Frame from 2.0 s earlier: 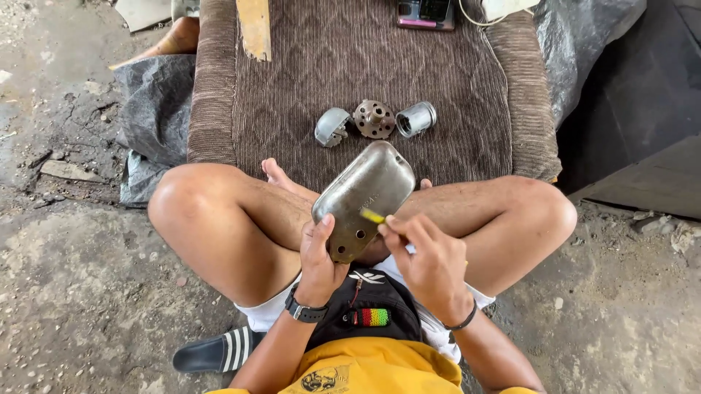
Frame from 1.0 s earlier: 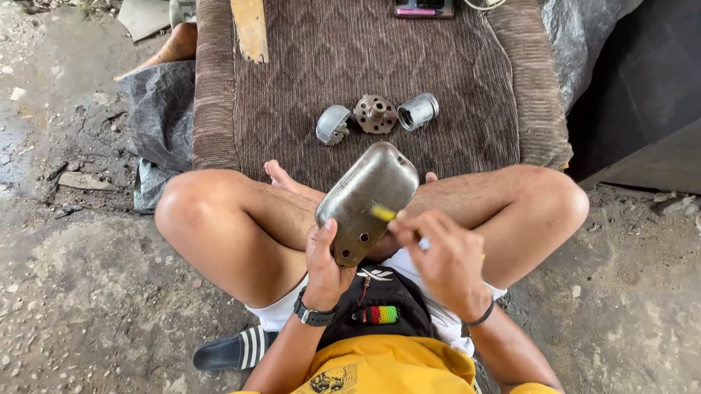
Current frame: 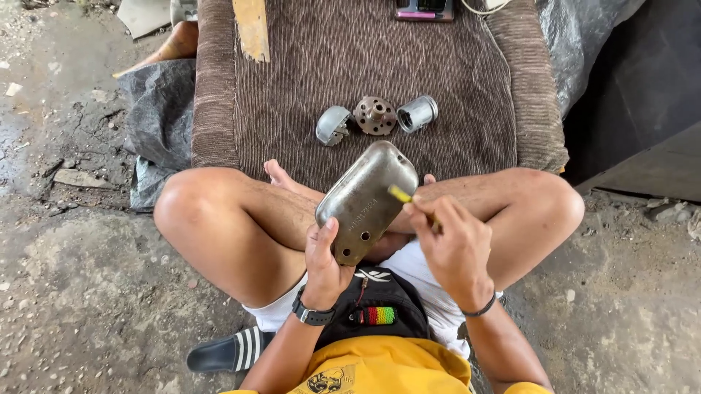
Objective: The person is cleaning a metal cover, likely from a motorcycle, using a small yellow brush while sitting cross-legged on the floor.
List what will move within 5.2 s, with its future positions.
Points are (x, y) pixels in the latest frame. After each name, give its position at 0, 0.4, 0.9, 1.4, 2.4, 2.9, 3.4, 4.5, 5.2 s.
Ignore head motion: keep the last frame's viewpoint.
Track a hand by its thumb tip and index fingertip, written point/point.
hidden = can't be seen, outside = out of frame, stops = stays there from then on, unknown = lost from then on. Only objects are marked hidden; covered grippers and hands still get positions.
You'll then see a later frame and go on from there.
small yellow brush: (411, 202) (389, 221) (411, 205) (390, 223) (416, 200) (399, 212) (388, 227) (412, 205) (397, 224)
right hand: (409, 206)/(417, 210) (391, 227)/(398, 228) (410, 208)/(415, 211) (390, 226)/(398, 226) (414, 204)/(421, 206) (403, 213)/(407, 220) (389, 231)/(394, 232) (412, 211)/(420, 215) (398, 226)/(404, 229)

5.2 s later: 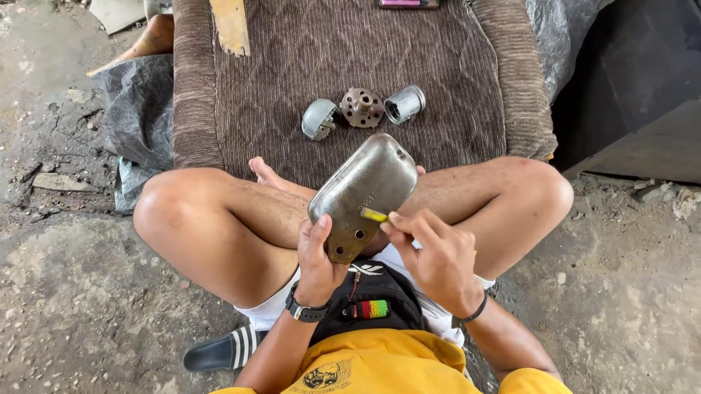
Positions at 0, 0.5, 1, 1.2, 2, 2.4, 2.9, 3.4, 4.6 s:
small yellow brush: (387, 219) (396, 209) (399, 202) (385, 221) (387, 216) (396, 211) (385, 220) (396, 206) (381, 221)
right hand: (388, 221)/(394, 224) (399, 214)/(403, 217) (401, 205)/(405, 209) (385, 226)/(391, 225) (386, 221)/(392, 220) (397, 214)/(403, 216) (386, 222)/(392, 225) (399, 209)/(404, 213) (382, 223)/(388, 225)

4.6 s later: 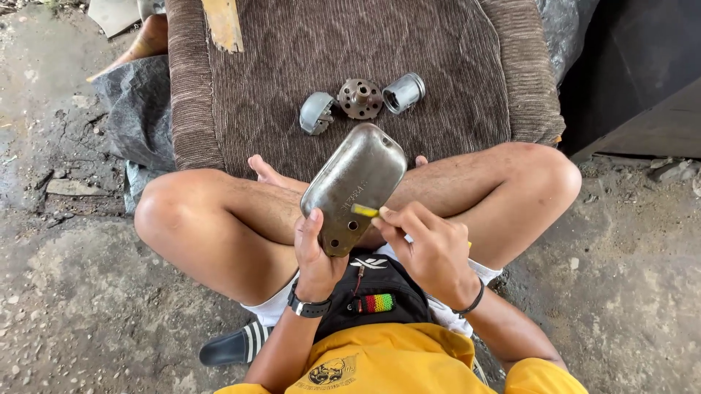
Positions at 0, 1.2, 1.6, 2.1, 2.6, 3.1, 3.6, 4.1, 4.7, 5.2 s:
small yellow brush: (378, 214) (383, 203) (395, 191) (387, 197) (376, 211) (392, 197) (402, 191) (384, 215) (396, 196) (384, 215)
right hand: (379, 216)/(386, 218) (382, 208)/(389, 211) (396, 194)/(404, 196) (388, 199)/(396, 203) (377, 213)/(381, 213) (393, 203)/(401, 206) (406, 195)/(411, 197) (386, 219)/(389, 216) (397, 203)/(404, 200) (386, 222)/(392, 217)

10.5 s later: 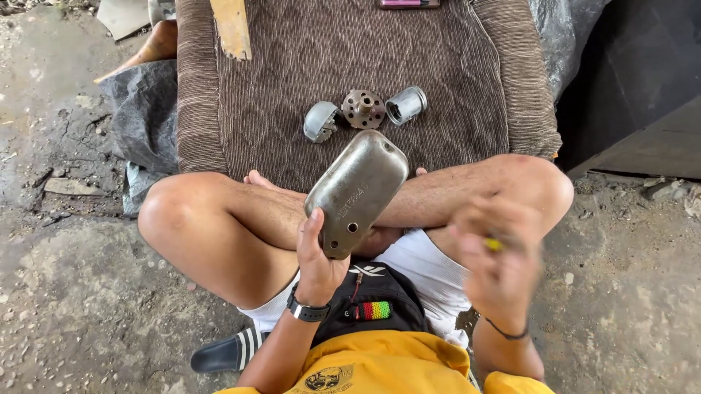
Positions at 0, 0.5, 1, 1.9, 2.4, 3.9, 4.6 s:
silver metal cover with holes: (355, 192) (364, 191) (370, 197) (367, 201) stops
small yellow brush: (494, 244) (380, 224) (382, 229) (382, 229) (379, 229) (378, 230) (393, 213)
left hand: (317, 212)/(334, 195) (325, 214)/(342, 210) (332, 213)/(348, 214) (329, 214)/(347, 213) (328, 213)/(347, 210) (321, 218)/(342, 207) (333, 220)/(344, 216)
right hand: (487, 244)/(493, 217) (387, 227)/(392, 233) (394, 234)/(398, 242) (390, 229)/(392, 235) (389, 231)/(392, 235) (385, 234)/(390, 230) (392, 222)/(393, 224)

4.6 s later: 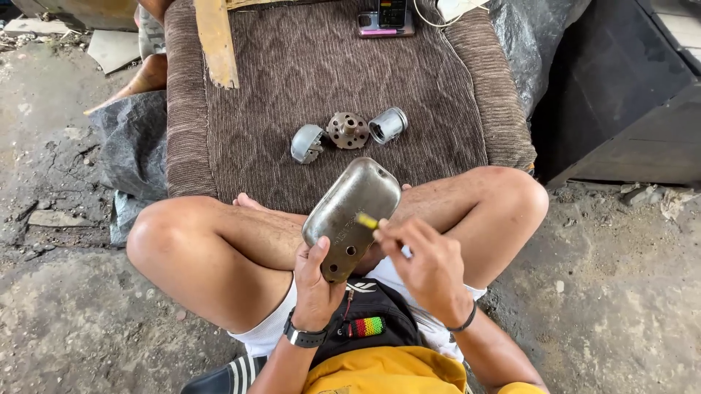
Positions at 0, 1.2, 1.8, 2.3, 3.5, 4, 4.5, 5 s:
small yellow brush: (378, 227) (361, 255) (367, 241) (359, 253) (372, 233) (359, 253) (365, 240) (381, 219)
right hand: (378, 236)/(379, 237) (370, 257)/(374, 255) (372, 246)/(379, 252) (368, 252)/(375, 263) (374, 242)/(379, 246) (367, 251)/(373, 258) (371, 242)/(379, 249) (382, 229)/(387, 232)

